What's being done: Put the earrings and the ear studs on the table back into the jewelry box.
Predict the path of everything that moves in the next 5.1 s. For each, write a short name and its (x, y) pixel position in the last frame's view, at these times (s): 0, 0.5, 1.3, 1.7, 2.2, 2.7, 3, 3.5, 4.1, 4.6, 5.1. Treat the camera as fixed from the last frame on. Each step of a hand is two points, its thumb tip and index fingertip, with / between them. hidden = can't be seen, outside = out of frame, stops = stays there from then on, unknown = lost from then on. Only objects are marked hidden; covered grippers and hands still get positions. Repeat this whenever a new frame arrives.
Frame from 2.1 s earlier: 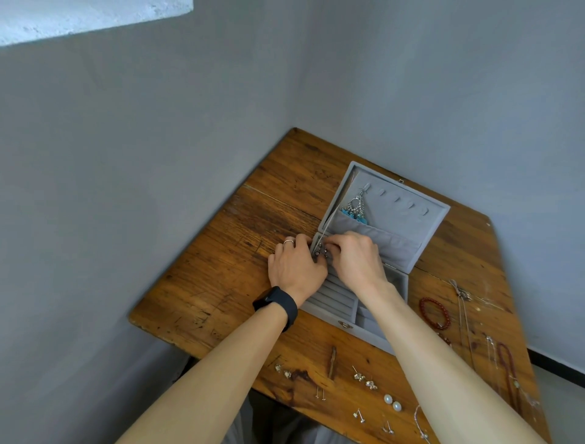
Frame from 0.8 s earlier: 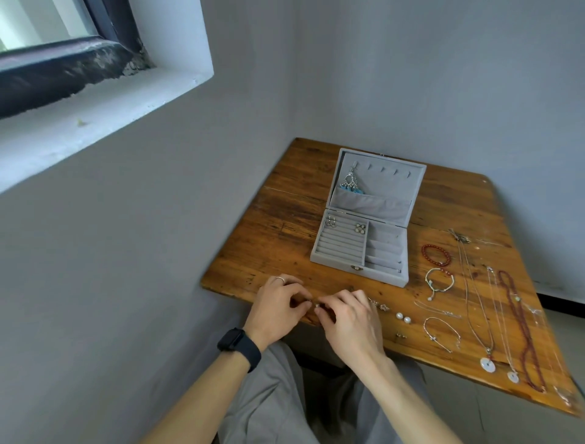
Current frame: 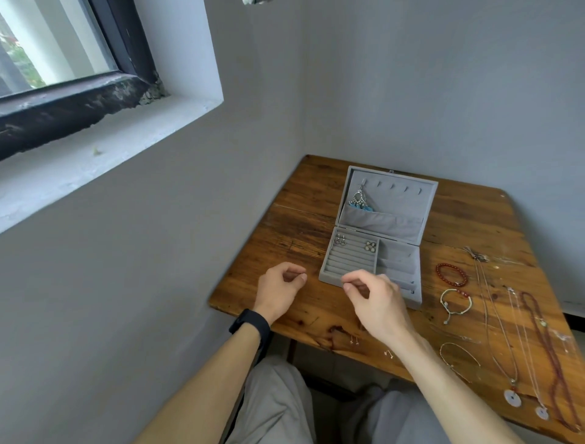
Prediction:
small round ear stud: (343, 283) (371, 253) (371, 258) stops
left hand: (305, 275)/(306, 271) (303, 274)/(302, 268) (302, 276)/(300, 270) (314, 265)/(315, 262) (361, 252)/(363, 252) (369, 257)/(370, 257) (368, 252)/(366, 254) (368, 251)/(367, 256) (369, 251)/(364, 250) (361, 257)/(369, 250) (368, 301)/(376, 291)
right hand: (347, 286)/(341, 281) (372, 253)/(370, 252) (374, 257)/(373, 253) (391, 278)/(397, 267) (396, 278)/(400, 264) (396, 278)/(400, 266) (397, 279)/(400, 266) (397, 280)/(399, 267) (398, 280)/(398, 268) (395, 280)/(395, 268) (413, 321)/(413, 307)

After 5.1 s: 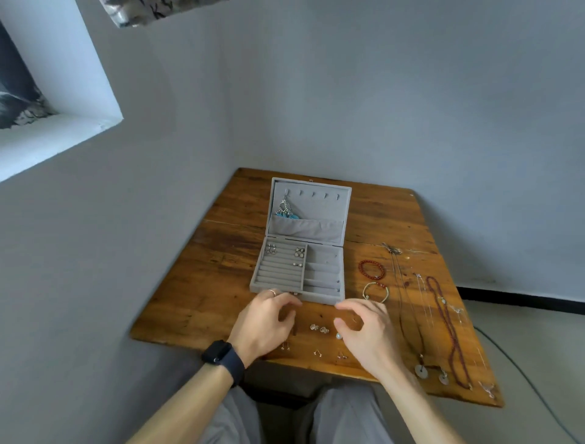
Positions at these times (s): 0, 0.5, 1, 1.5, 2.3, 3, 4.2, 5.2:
ornate silver ear stud: (324, 330) (323, 323) (295, 276) (282, 265) stops
ornate silver ear stud: (314, 327) hidden hidden hidden hidden hidden hidden (278, 260)
left hand: (294, 307)/(301, 297) (300, 313)/(303, 308) (221, 286)/(221, 285) (222, 288)/(222, 287) (224, 290)/(222, 288) (225, 291)/(223, 289) (229, 278)/(230, 274) (279, 258)/(280, 255)
right hand: (337, 320)/(336, 306) (324, 327)/(322, 321) (297, 277)/(291, 272) (283, 261)/(279, 261) (280, 257)/(281, 254) (284, 257)/(281, 252) (309, 278)/(315, 265) (312, 279)/(313, 270)

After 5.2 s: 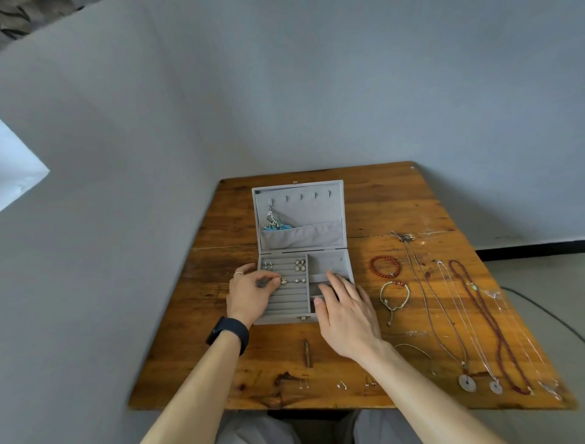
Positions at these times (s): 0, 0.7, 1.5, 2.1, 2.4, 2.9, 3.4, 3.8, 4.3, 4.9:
thin silver ear stud: (307, 385) (307, 385) (307, 385) (307, 382) (304, 383) (306, 301) (305, 300) (303, 306) stops
thin silver ear stud: (302, 385) (302, 385) (302, 385) (301, 383) (300, 384) hidden hidden hidden (295, 306) (299, 307)
left hand: (279, 277)/(279, 274) (278, 277)/(279, 274) (273, 351)/(262, 330) (300, 387)/(297, 379) (297, 385)/(297, 381) (252, 355)/(254, 353) (254, 356)/(255, 356) (260, 327)/(261, 325) (298, 305)/(294, 307) (303, 304)/(286, 295)
right hand: (319, 297)/(320, 282) (320, 297)/(321, 283) (325, 346)/(324, 323) (310, 389)/(310, 378) (307, 388)/(304, 384) (309, 303)/(305, 304) (306, 303)/(300, 296) (324, 302)/(322, 298) (332, 329)/(330, 306) (335, 332)/(330, 305)

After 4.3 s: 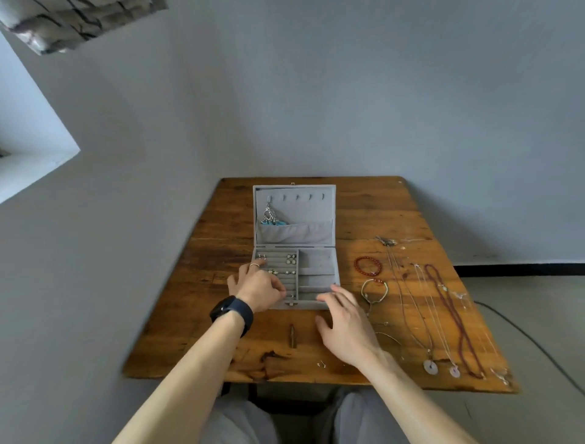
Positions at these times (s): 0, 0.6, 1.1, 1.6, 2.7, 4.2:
pearl ear stud: (351, 344) (351, 344) (351, 344) (349, 344) (282, 268) (253, 270)
pearl ear stud: (342, 342) (342, 342) (342, 342) (342, 341) (226, 310) (222, 309)
left hand: (288, 292)/(284, 294) (293, 291)/(278, 282) (286, 297)/(285, 286) (342, 339)/(343, 320) (226, 312)/(224, 306) (223, 311)/(220, 306)
right hand: (316, 315)/(317, 295) (319, 319)/(317, 295) (367, 316)/(360, 305) (349, 343)/(349, 332) (284, 272)/(279, 266) (258, 265)/(263, 259)

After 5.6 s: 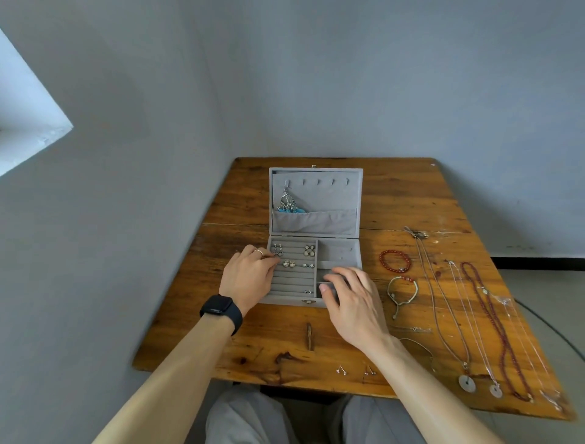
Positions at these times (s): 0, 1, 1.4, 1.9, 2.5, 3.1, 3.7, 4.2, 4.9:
tiny silver ear stud: (367, 373) (367, 373) (341, 346) (314, 316) (285, 284) (293, 288) (290, 290) hidden hidden
tiny silver ear stud: (373, 373) (373, 373) (373, 373) (374, 373) (361, 356) (363, 363) (364, 361) (331, 303) (289, 288)
left hand: (271, 266)/(277, 259) (293, 306)/(302, 293) (362, 367)/(360, 350) (361, 360)/(360, 354) (283, 282)/(284, 284) (296, 285)/(290, 282) (281, 286)/(295, 286) (265, 304)/(268, 279) (262, 309)/(255, 278)
right hand: (327, 285)/(329, 279) (364, 301)/(361, 281) (378, 381)/(376, 361) (376, 379)/(373, 373) (364, 361)/(362, 361) (367, 368)/(364, 364) (369, 366)/(364, 366) (332, 307)/(329, 307) (284, 284)/(285, 284)

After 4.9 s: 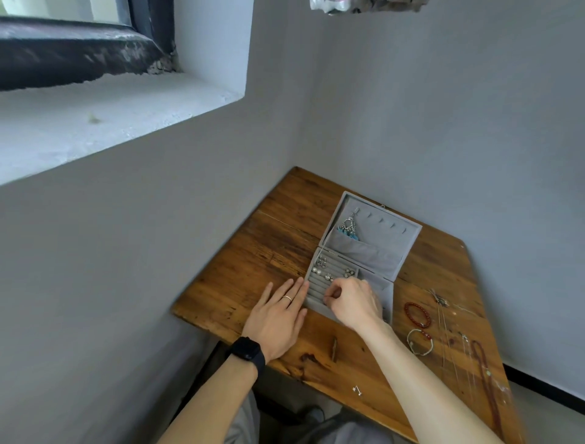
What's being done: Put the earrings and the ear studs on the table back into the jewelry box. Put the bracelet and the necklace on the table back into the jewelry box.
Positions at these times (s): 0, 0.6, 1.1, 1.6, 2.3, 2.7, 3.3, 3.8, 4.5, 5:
silver bangle with red beads: (420, 342) (420, 342) (420, 342) (420, 342) (397, 292) (383, 283) (377, 287) (384, 289) stops
left hand: (303, 307)/(304, 278) (303, 309)/(305, 279) (317, 309)/(314, 273) (431, 350)/(419, 335) (399, 277)/(397, 280) (377, 262)/(375, 266) (368, 272)/(364, 271) (384, 282)/(378, 281) (371, 290)/(375, 290) (349, 282)/(361, 260)
right hand: (325, 294)/(326, 294) (331, 303)/(323, 298) (382, 352)/(377, 342) (454, 359)/(451, 348) (425, 339)/(421, 319) (425, 342)/(422, 316) (423, 340)/(423, 316) (425, 340)/(422, 315) (427, 335)/(421, 314) (434, 308)/(428, 306)

